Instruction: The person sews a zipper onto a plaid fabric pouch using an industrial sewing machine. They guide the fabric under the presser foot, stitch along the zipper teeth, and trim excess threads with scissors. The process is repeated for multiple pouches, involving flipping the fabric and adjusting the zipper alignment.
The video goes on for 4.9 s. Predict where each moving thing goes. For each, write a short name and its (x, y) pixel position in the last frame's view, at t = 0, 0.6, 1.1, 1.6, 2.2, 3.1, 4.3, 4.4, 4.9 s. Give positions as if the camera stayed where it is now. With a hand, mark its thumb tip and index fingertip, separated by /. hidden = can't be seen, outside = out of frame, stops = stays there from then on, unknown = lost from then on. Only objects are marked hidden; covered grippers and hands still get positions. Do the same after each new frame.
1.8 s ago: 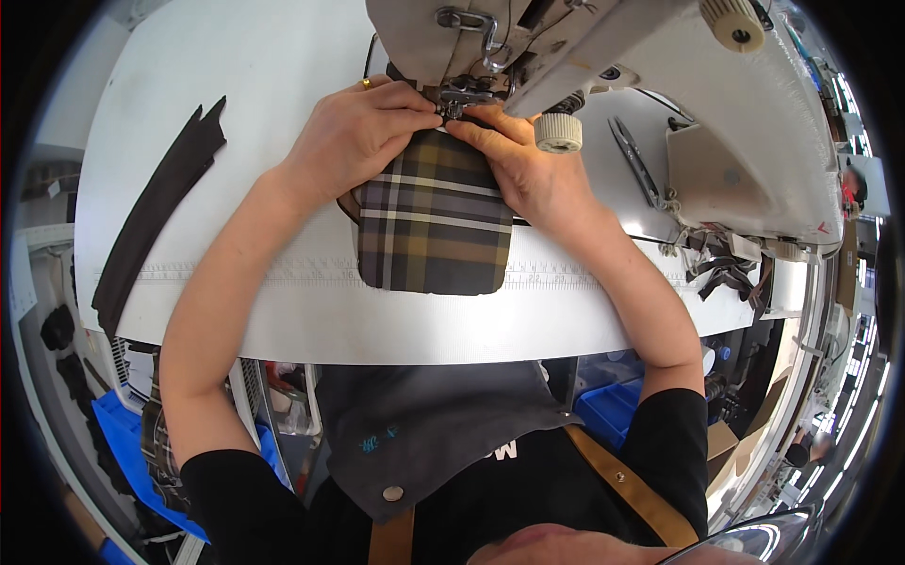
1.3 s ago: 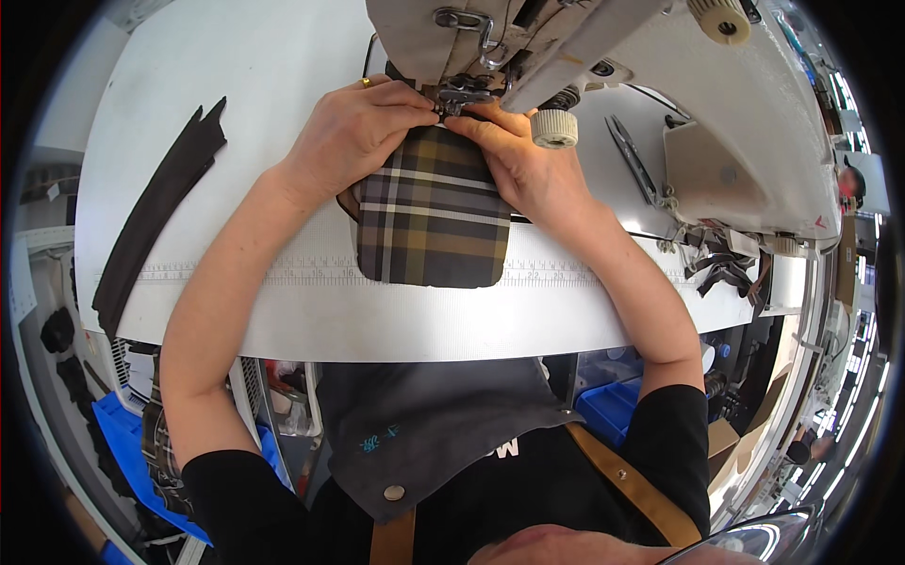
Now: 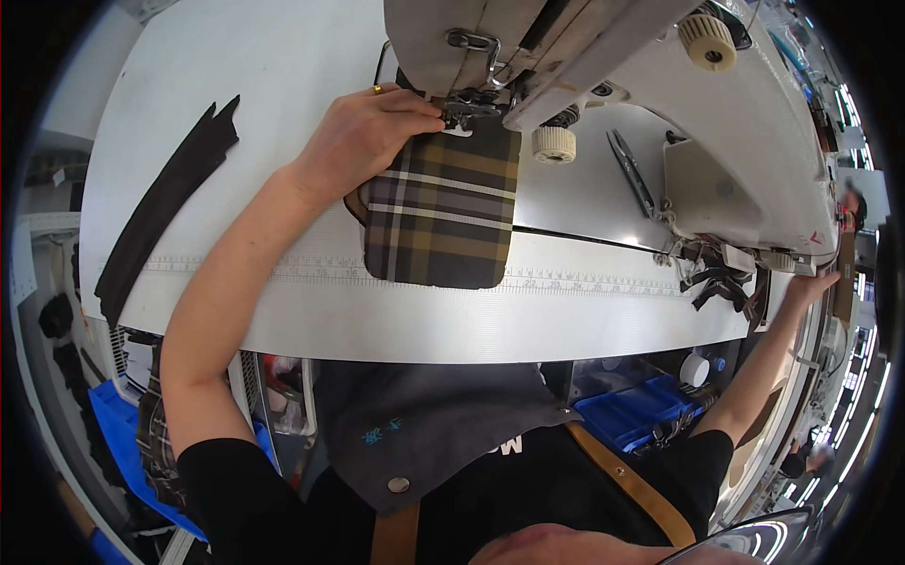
plaid fabric panel with zipper: (443, 191) (445, 189) (439, 173) (282, 135) (416, 239) (442, 238) (444, 231) stops
left hand: (412, 127)/(434, 122) (408, 134)/(429, 131) (422, 34)/(432, 16) (140, 183)/(165, 150) (427, 376)/(474, 322) (431, 163)/(469, 155) (429, 178)/(438, 145) (422, 177)/(428, 148) (424, 170)/(434, 140)
right hand: (830, 257)/(824, 240) (827, 312)/(821, 282) (485, 214)/(487, 162) (480, 203)/(480, 152) (499, 146)/(504, 114) (480, 224)/(471, 212) (490, 177)/(479, 166) (485, 177)/(473, 166) (483, 179)/(474, 167)

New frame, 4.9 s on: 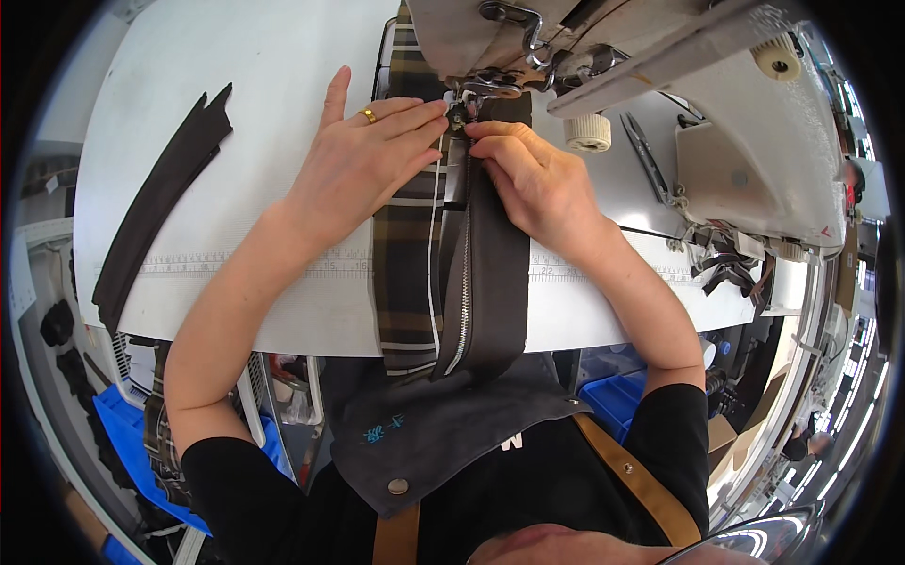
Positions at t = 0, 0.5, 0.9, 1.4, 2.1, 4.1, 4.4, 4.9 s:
dark fabric strip: hidden hidden hidden hidden hidden (292, 324) (329, 320) (353, 304)
left hand: (429, 155)/(439, 123) (439, 160)/(448, 131) (440, 165)/(444, 134) (417, 227)/(438, 202) (437, 149)/(451, 127) (268, 325)/(288, 305) (305, 338)/(320, 291) (336, 283)/(365, 246)
right hand: (491, 163)/(483, 151) (500, 171)/(488, 155) (495, 172)/(496, 156) (466, 184)/(466, 143) (467, 187)/(466, 142) (476, 173)/(466, 137) (468, 172)/(466, 139) (468, 180)/(466, 143)

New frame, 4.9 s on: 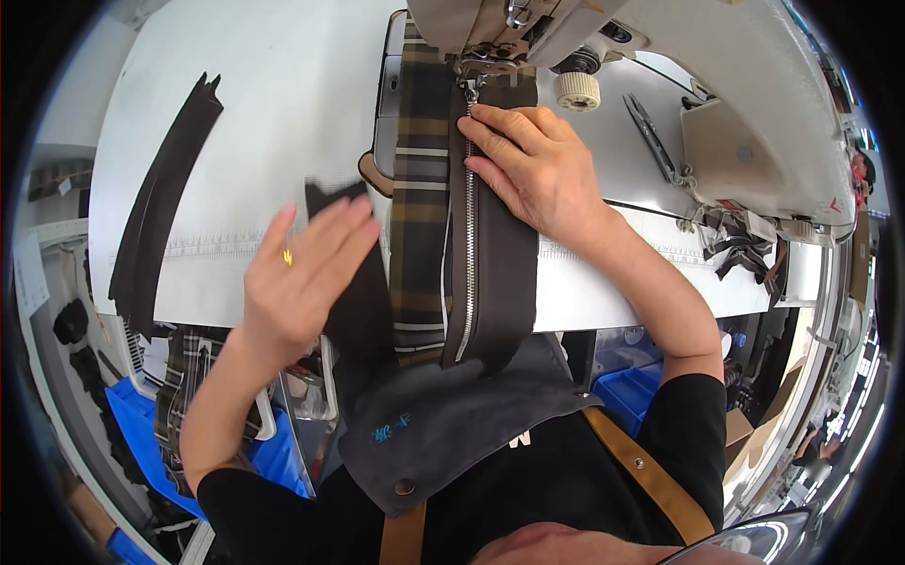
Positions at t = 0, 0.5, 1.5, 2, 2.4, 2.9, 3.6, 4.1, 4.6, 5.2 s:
plaid fabric panel with zipper: (464, 205) (480, 205) (485, 206) (485, 203) (485, 207) (484, 204) (481, 203) (481, 209) (477, 212) (484, 208)
dark fabric strip: (361, 282) (411, 225) stops
left hand: (344, 262)/(372, 225) (416, 145)/(451, 114) (409, 141)/(453, 118) (412, 137)/(458, 122) (420, 143)/(457, 122) (418, 145)/(459, 120) (421, 154)/(455, 112) (433, 157)/(460, 112) (428, 157)/(459, 112) (421, 154)/(458, 110)
right hand: (473, 162)/(470, 125) (473, 168)/(477, 131) (478, 165)/(477, 133) (508, 118)/(492, 107) (485, 159)/(493, 127) (479, 165)/(490, 118) (773, 178)/(810, 150) (853, 243)/(851, 231) (479, 94)/(476, 87) (496, 83)/(488, 88)

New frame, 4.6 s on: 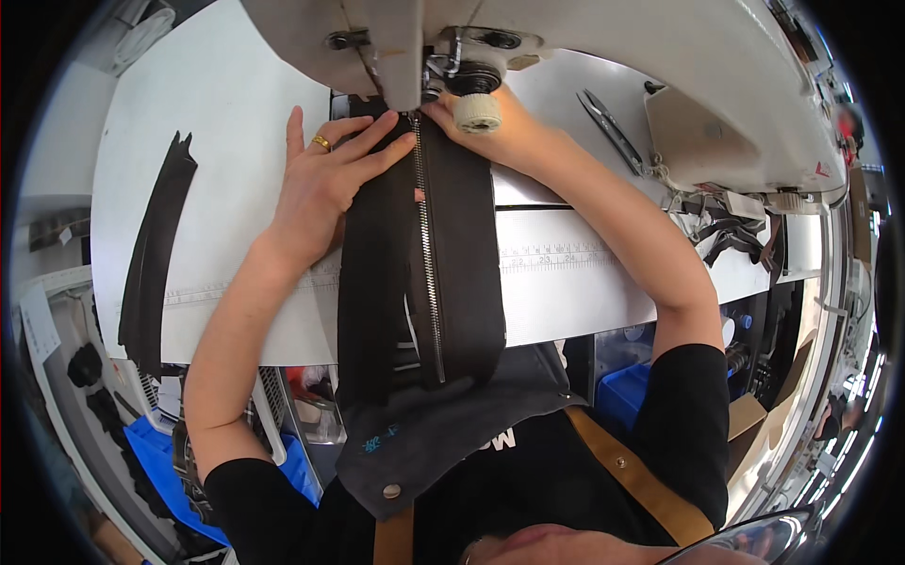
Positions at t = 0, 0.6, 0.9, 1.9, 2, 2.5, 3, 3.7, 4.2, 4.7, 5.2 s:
left hand: (390, 188)/(411, 140) (384, 185)/(411, 138) (373, 179)/(412, 138) (377, 178)/(412, 144) (370, 175)/(410, 153) (368, 182)/(412, 163) (364, 184)/(407, 159) (363, 170)/(408, 139) (369, 177)/(408, 154) (382, 304)/(398, 286) (367, 305)/(416, 294)
right hand: (435, 116)/(432, 109) (443, 106)/(439, 111) (467, 100)/(462, 105) (433, 123)/(432, 111) (433, 123)/(432, 109) (434, 126)/(435, 109) (438, 125)/(438, 108) (461, 136)/(421, 106) (466, 141)/(438, 112) (471, 316)/(443, 273) (467, 319)/(436, 277)

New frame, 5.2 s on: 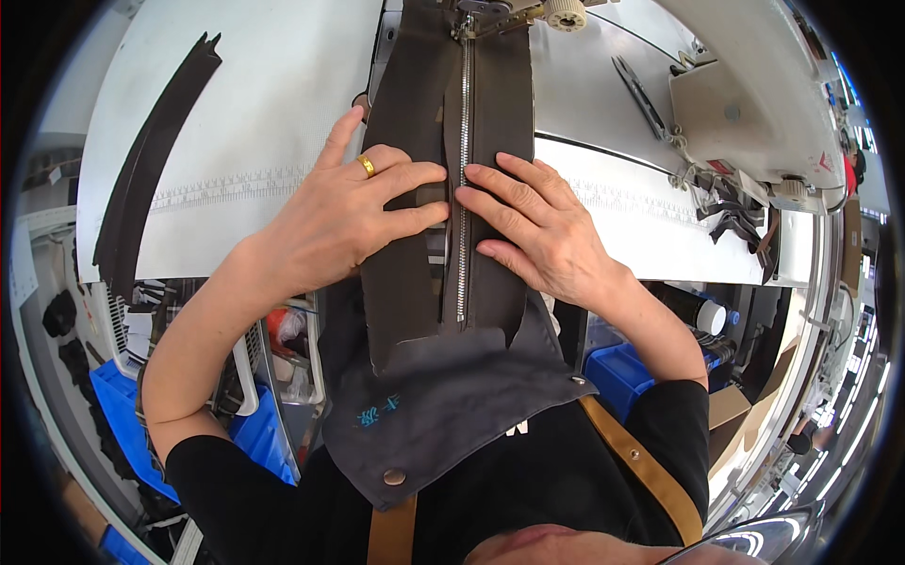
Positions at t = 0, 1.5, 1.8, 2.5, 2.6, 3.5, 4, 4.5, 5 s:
plaid fabric panel with zipper: (474, 162) (477, 157) (475, 160) (475, 157) (475, 155) (475, 148) (468, 144) (456, 158) (458, 148)
dark fabric strip: (403, 177) (426, 162) (423, 165) (421, 161) (421, 162) (425, 149) (425, 111) (425, 69) (424, 45)
left hand: (380, 221)/(438, 212) (407, 223)/(442, 203) (418, 127)/(438, 105) (447, 67)/(489, 56) (453, 72)/(485, 58) (434, 119)/(452, 73) (439, 123)/(455, 69) (445, 121)/(454, 71) (436, 107)/(451, 70)
right hand: (484, 249)/(462, 196) (481, 271)/(459, 228) (484, 274)/(453, 236) unknown

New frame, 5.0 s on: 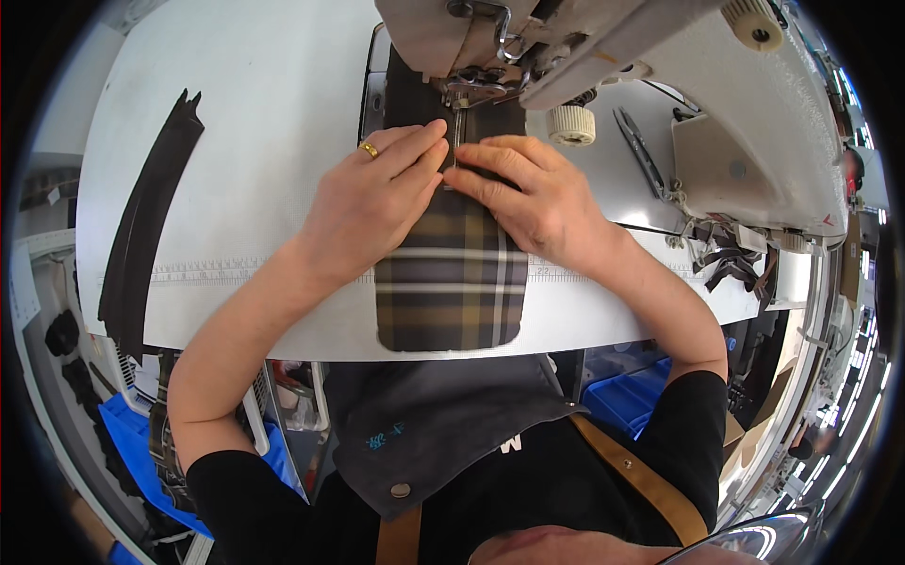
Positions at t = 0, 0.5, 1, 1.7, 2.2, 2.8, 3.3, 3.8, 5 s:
plaid fabric panel with zipper: (452, 226) (452, 197) (448, 199) (415, 148) (430, 187) (429, 201) (441, 196) (444, 180) (447, 177)
dark fabric strip: (414, 110) (410, 87) (410, 76) (426, 96) (417, 89) (412, 79) (413, 76) (415, 69) (408, 68)
left hand: (429, 179)/(443, 139) (426, 151)/(446, 122) (426, 133)/(433, 113) (429, 106)/(437, 101) (432, 113)/(437, 102) (424, 118)/(433, 113) (410, 125)/(434, 117) (412, 113)/(436, 109) (408, 109)/(433, 107)
right hand: (494, 196)/(448, 169) (515, 148)/(498, 135) (455, 134)/(456, 111) (437, 186)/(427, 160) (462, 276)/(441, 214) (449, 225)/(415, 167) (506, 151)/(459, 122) (508, 144)/(468, 112) (845, 240)/(833, 219)

